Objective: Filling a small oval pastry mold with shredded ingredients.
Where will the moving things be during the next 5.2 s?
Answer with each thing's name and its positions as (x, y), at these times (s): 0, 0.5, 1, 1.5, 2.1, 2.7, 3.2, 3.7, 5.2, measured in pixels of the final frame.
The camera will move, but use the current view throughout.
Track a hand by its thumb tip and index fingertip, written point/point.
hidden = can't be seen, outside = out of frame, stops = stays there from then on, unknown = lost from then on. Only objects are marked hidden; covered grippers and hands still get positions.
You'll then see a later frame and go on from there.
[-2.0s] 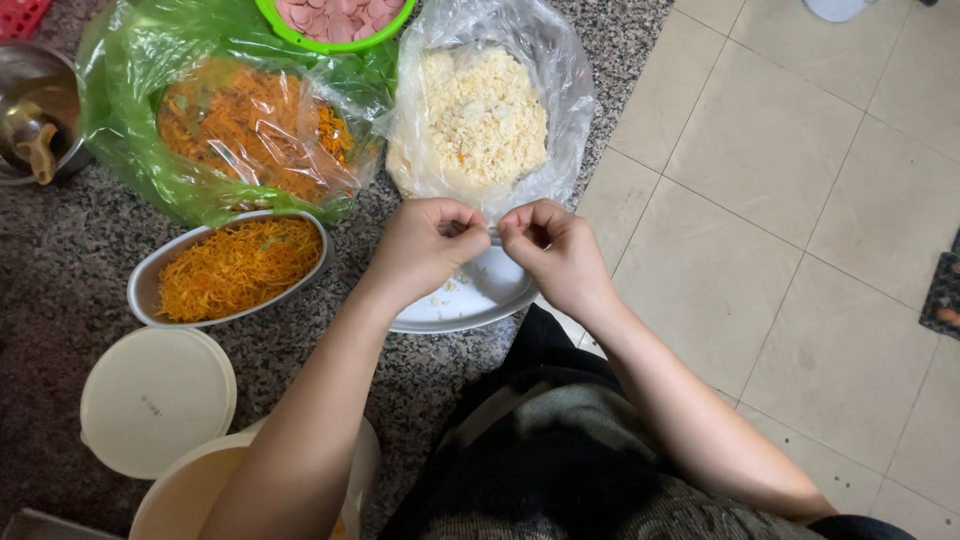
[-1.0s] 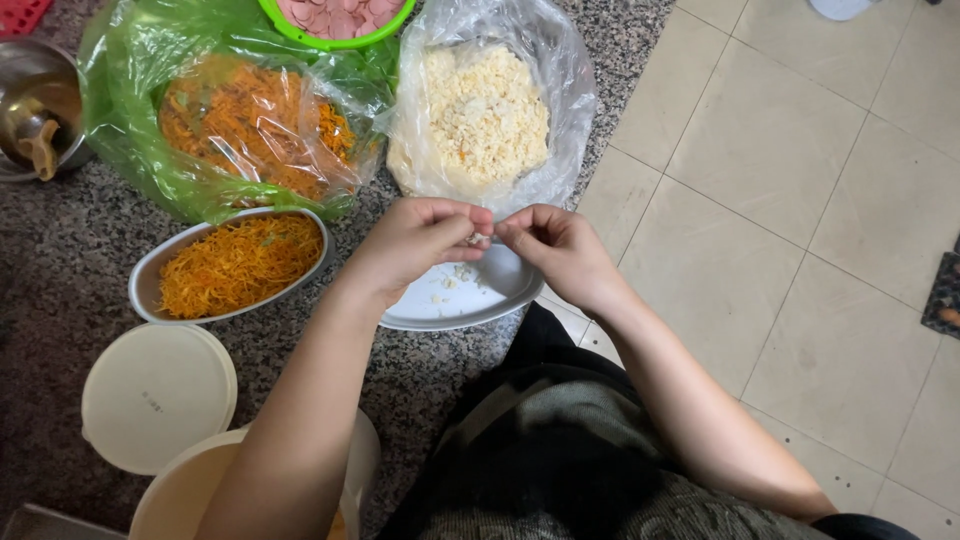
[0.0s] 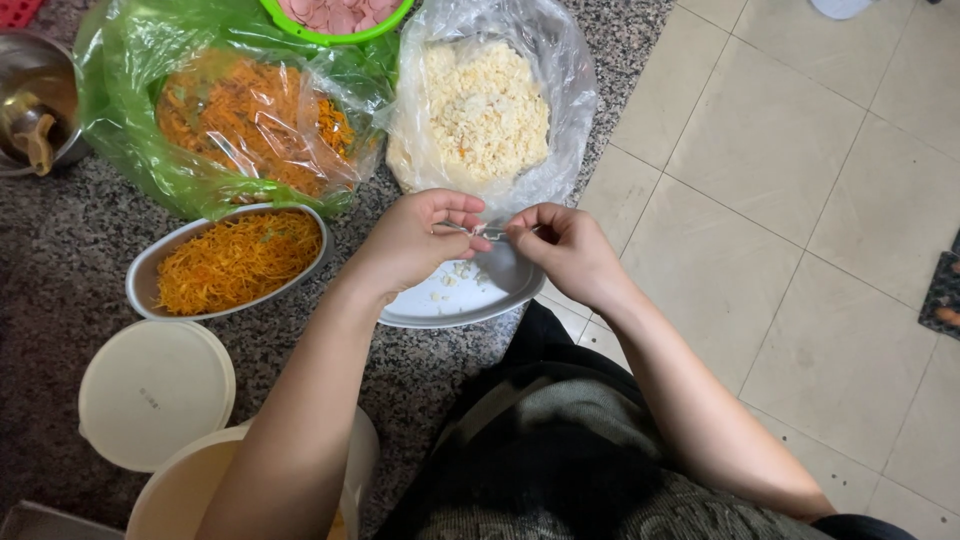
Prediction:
oval metal mold with white shreds: (456, 278) (456, 278) (456, 278) (452, 256) stops
small pinch of white shreds: hidden hidden hidden hidden hidden hidden (478, 182) (485, 195) (481, 206)
left hand: (464, 248)/(483, 210) (469, 255)/(478, 226) (454, 256)/(455, 267) (440, 282)/(438, 240) (440, 217)/(445, 203) (437, 215)/(442, 203) (471, 183)/(473, 178) (482, 201)/(482, 192) (478, 211)/(477, 203)
right hand: (509, 233)/(505, 234) (505, 230)/(504, 246) (531, 199)/(525, 231) (531, 235)/(537, 234) (522, 143)/(528, 138) (496, 113)/(502, 113) (483, 190)/(485, 186) (490, 201)/(493, 198) (494, 209)/(495, 206)

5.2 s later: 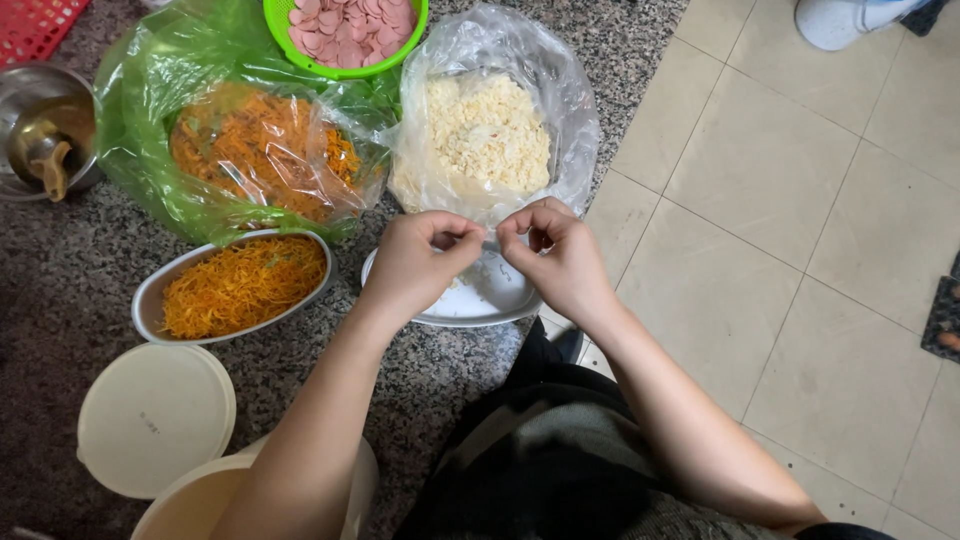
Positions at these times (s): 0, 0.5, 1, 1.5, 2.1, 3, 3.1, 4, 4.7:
clump of white shreds: hidden hidden hidden hidden (486, 221) (485, 228) (485, 228) (463, 229) (490, 232)
left hand: (487, 241)/(486, 232) (473, 249)/(461, 261) (466, 255)/(459, 240) (465, 254)/(457, 241) (474, 222)/(485, 199) (488, 238)/(486, 216) (487, 237)/(487, 217) (475, 239)/(487, 219) (486, 243)/(486, 242)
right hand: (502, 238)/(503, 235) (515, 244)/(515, 244) (539, 183)/(539, 184) (517, 159)/(523, 158) (499, 223)/(494, 226) (500, 238)/(501, 235) (498, 239)/(498, 236) (522, 227)/(514, 229) (514, 236)/(512, 233)

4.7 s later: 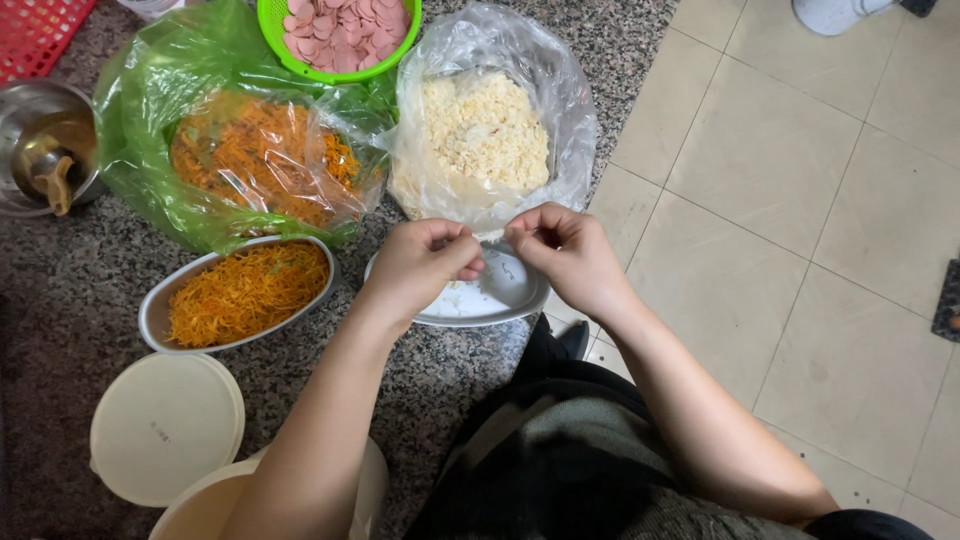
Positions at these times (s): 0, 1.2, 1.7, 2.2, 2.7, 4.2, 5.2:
clump of white shreds: (483, 235) (489, 243) (448, 240) (471, 242) (475, 241) (476, 245) (489, 239)
left hand: (480, 246)/(480, 245) (488, 249)/(482, 248) (445, 222)/(458, 214) (468, 257)/(478, 219) (481, 256)/(469, 213) (476, 243)/(478, 245) (492, 246)/(486, 242)
right hand: (508, 238)/(505, 235) (511, 242)/(511, 242) (512, 261)/(507, 254) (489, 253)/(491, 243) (495, 249)/(498, 244) (516, 261)/(509, 251) (502, 244)/(503, 242)

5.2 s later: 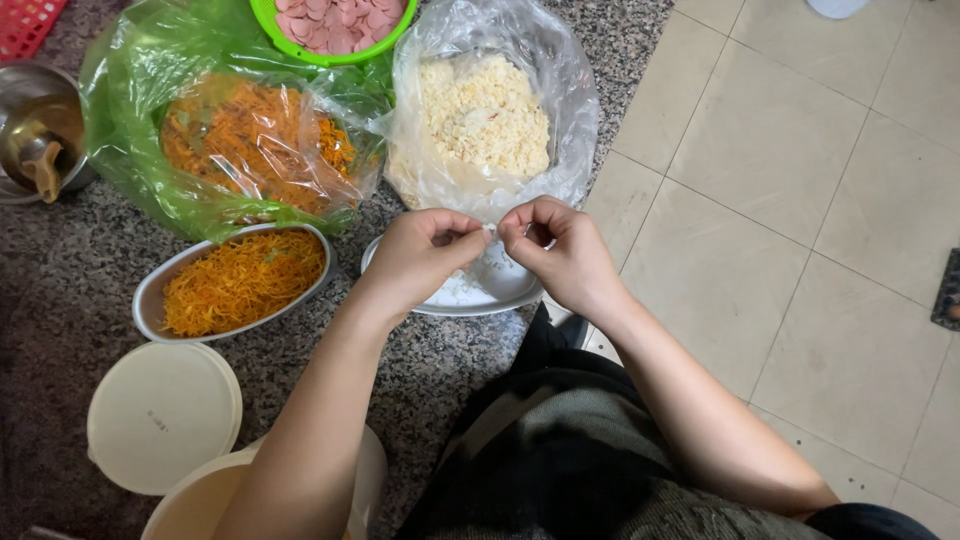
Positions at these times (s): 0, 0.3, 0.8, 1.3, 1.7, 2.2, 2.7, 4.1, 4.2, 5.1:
clump of white shreds: (489, 228) (484, 226) (478, 223) (472, 242) (460, 240) (477, 238) (484, 237) (488, 233) stops
left hand: (492, 236)/(486, 231) (492, 236)/(489, 239) (478, 231)/(478, 235) (476, 244)/(477, 244) (452, 247)/(476, 220) (469, 244)/(476, 204) (481, 242)/(473, 205) (485, 247)/(481, 203) (484, 246)/(479, 203) (489, 230)/(488, 223)
right hand: (502, 233)/(504, 232) (495, 237)/(499, 236) (525, 221)/(520, 220) (502, 245)/(498, 240) (503, 242)/(504, 241) (489, 245)/(490, 233) (492, 240)/(494, 235) (497, 234)/(502, 233) (503, 232)/(504, 230) (495, 240)/(496, 234)

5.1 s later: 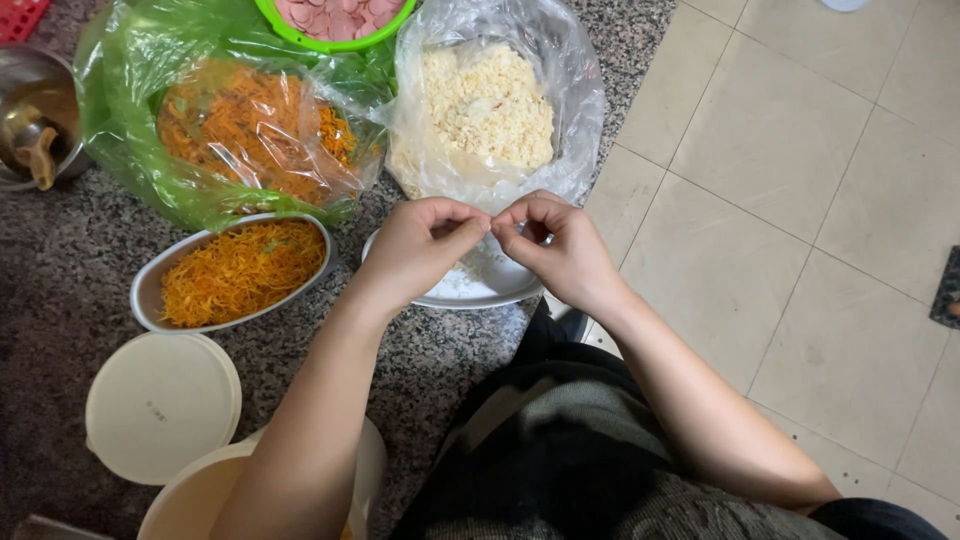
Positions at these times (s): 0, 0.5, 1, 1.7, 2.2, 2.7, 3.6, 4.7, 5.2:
oval metal mold with white shreds: (454, 262) (454, 262) (454, 262) (462, 275) (464, 287) (465, 286) (468, 267) stops
stringy clump of white shreds: hidden hidden hidden hidden hidden hidden (491, 215) (455, 242) (472, 244)
left hand: (490, 224)/(490, 218) (471, 226)/(474, 222) (477, 239)/(468, 233) (461, 234)/(456, 213) (466, 241)/(458, 227) (468, 285)/(472, 263) (476, 202)/(506, 190) (458, 241)/(456, 217) (468, 243)/(469, 222)
right hand: (496, 235)/(497, 229) (499, 236)/(500, 234) (497, 234)/(496, 220) (491, 211)/(491, 212) (504, 162)/(498, 157) (511, 123)/(516, 118) (497, 223)/(499, 219) (497, 257)/(492, 247) (494, 251)/(494, 248)

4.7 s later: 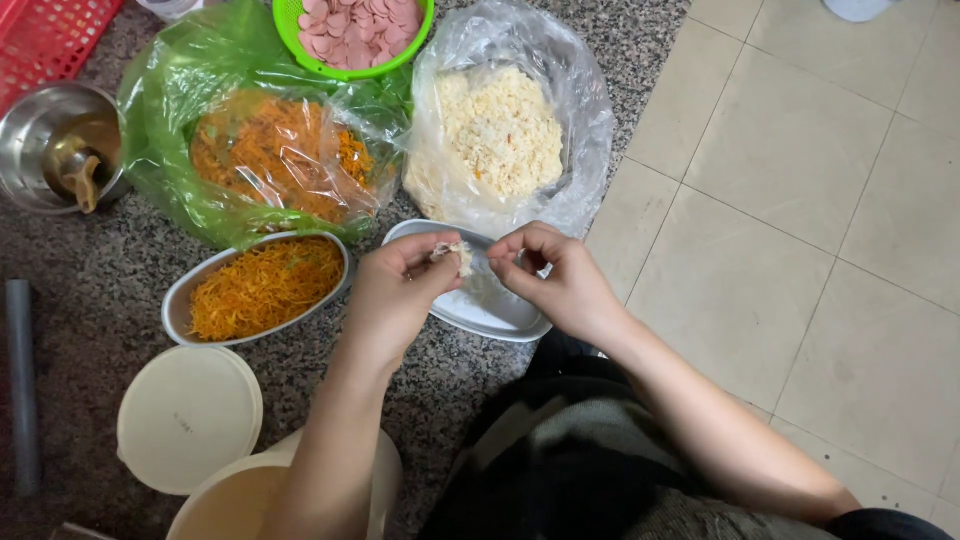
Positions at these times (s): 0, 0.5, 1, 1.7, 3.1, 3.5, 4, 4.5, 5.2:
stringy clump of white shreds: (459, 256) (476, 258) (468, 267) (476, 259) (469, 259) (477, 267) stops
left hand: (460, 255)/(460, 232) (472, 257)/(473, 236) (476, 249)/(486, 258) (483, 262)/(482, 261) (474, 264)/(477, 265) (480, 263)/(477, 264) (479, 266)/(471, 265) (483, 268)/(474, 261) (486, 264)/(479, 261)

